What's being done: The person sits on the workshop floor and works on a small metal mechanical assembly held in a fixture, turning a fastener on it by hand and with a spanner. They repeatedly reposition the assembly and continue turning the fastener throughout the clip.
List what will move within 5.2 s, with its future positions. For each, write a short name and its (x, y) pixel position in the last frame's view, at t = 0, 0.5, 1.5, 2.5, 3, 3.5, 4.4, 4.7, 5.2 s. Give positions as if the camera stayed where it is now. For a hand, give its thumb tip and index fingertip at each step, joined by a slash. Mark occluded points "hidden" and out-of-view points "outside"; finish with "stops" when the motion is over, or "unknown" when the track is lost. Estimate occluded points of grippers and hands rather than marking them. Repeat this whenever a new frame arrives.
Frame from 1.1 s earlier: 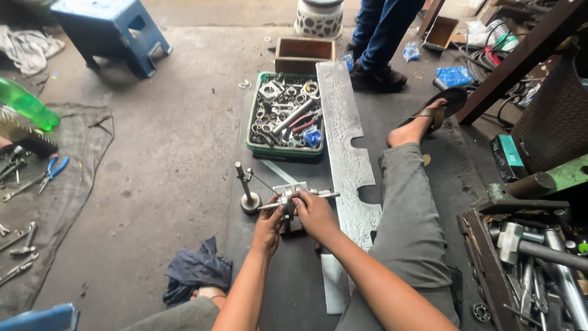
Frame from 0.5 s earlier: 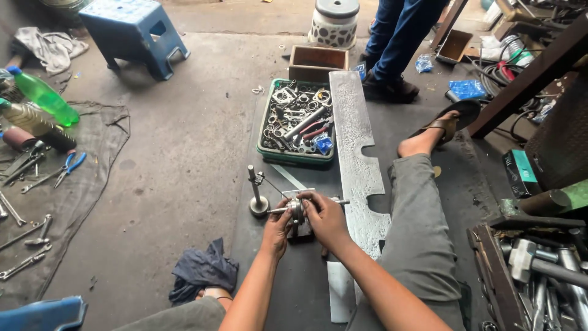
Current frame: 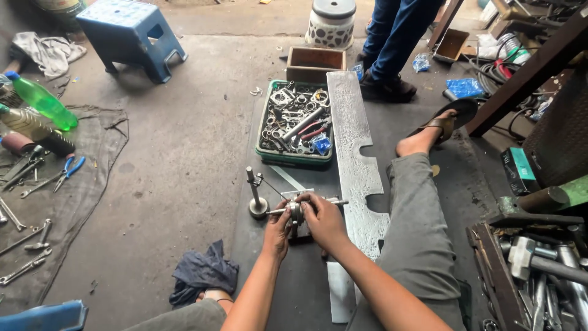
right hand: (304, 205)/(300, 201) (304, 206)/(298, 199) (304, 208)/(299, 201) (305, 210)/(300, 206) (303, 201)/(304, 199) (336, 202)/(335, 197) (344, 193)/(346, 208) (340, 198)/(340, 204) (341, 192)/(344, 207)

